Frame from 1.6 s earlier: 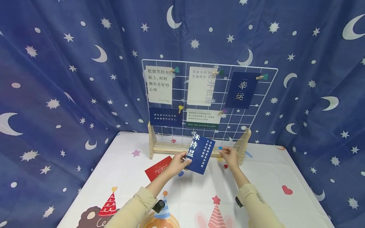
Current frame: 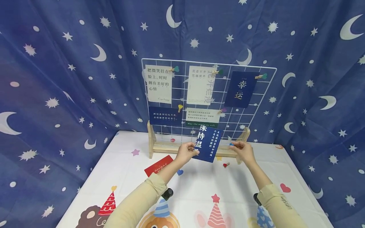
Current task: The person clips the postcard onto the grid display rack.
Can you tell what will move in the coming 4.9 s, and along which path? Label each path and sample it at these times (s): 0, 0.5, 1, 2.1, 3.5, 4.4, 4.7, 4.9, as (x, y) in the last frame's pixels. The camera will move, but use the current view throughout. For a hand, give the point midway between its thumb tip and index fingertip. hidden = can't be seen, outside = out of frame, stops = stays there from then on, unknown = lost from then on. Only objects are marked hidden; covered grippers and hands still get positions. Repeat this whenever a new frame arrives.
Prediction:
blue postcard with large white Chinese characters: (207, 143) (212, 138) (219, 135) (230, 134) (235, 127) stops
wooden clip with blue heart: (232, 144) (239, 141) (246, 133) (254, 117) (253, 111) (248, 113) stops
left hand: (198, 150) (202, 147) (209, 142) (220, 138) (224, 132) (222, 129) (221, 131) (220, 133)
right hand: (231, 146) (238, 142) (246, 134) (256, 115) (254, 108) (249, 109) stops

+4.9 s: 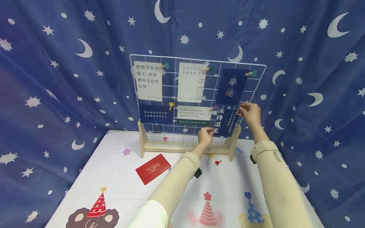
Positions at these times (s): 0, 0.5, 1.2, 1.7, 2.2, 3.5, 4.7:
left hand: (212, 130) (213, 133) (213, 134) (209, 135) (202, 138) (180, 151) (149, 161)
right hand: (240, 106) (241, 106) (243, 109) (243, 113) (240, 119) (217, 154) (217, 162)

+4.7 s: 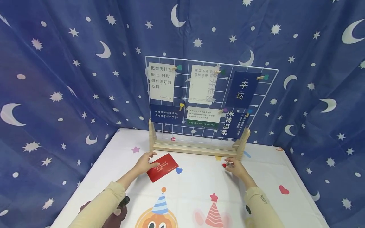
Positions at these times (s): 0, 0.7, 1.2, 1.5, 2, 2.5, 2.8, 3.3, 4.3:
red postcard with gold script: (162, 167) (161, 167) (161, 166) (160, 166) (161, 167) (163, 168) (164, 166) (167, 164) (172, 155)
wooden clip with red heart: (225, 165) (225, 165) (225, 165) (225, 165) (225, 165) (225, 165) (225, 165) (225, 165) (220, 157)
left hand: (158, 159) (153, 166) (150, 170) (149, 172) (148, 171) (151, 169) (153, 167) (156, 169) (160, 161)
right hand: (225, 165) (224, 164) (225, 165) (225, 165) (224, 165) (225, 166) (225, 167) (225, 167) (218, 159)

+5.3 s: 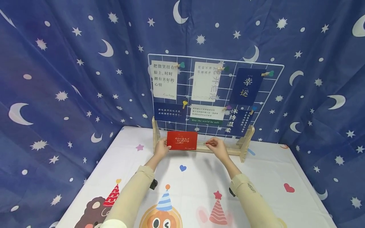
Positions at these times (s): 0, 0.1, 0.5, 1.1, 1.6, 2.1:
wooden clip with red heart: (206, 144) (205, 142) (206, 137) (202, 133) (201, 130) hidden
right hand: (206, 144) (206, 142) (206, 136) (204, 132) (204, 129) unknown

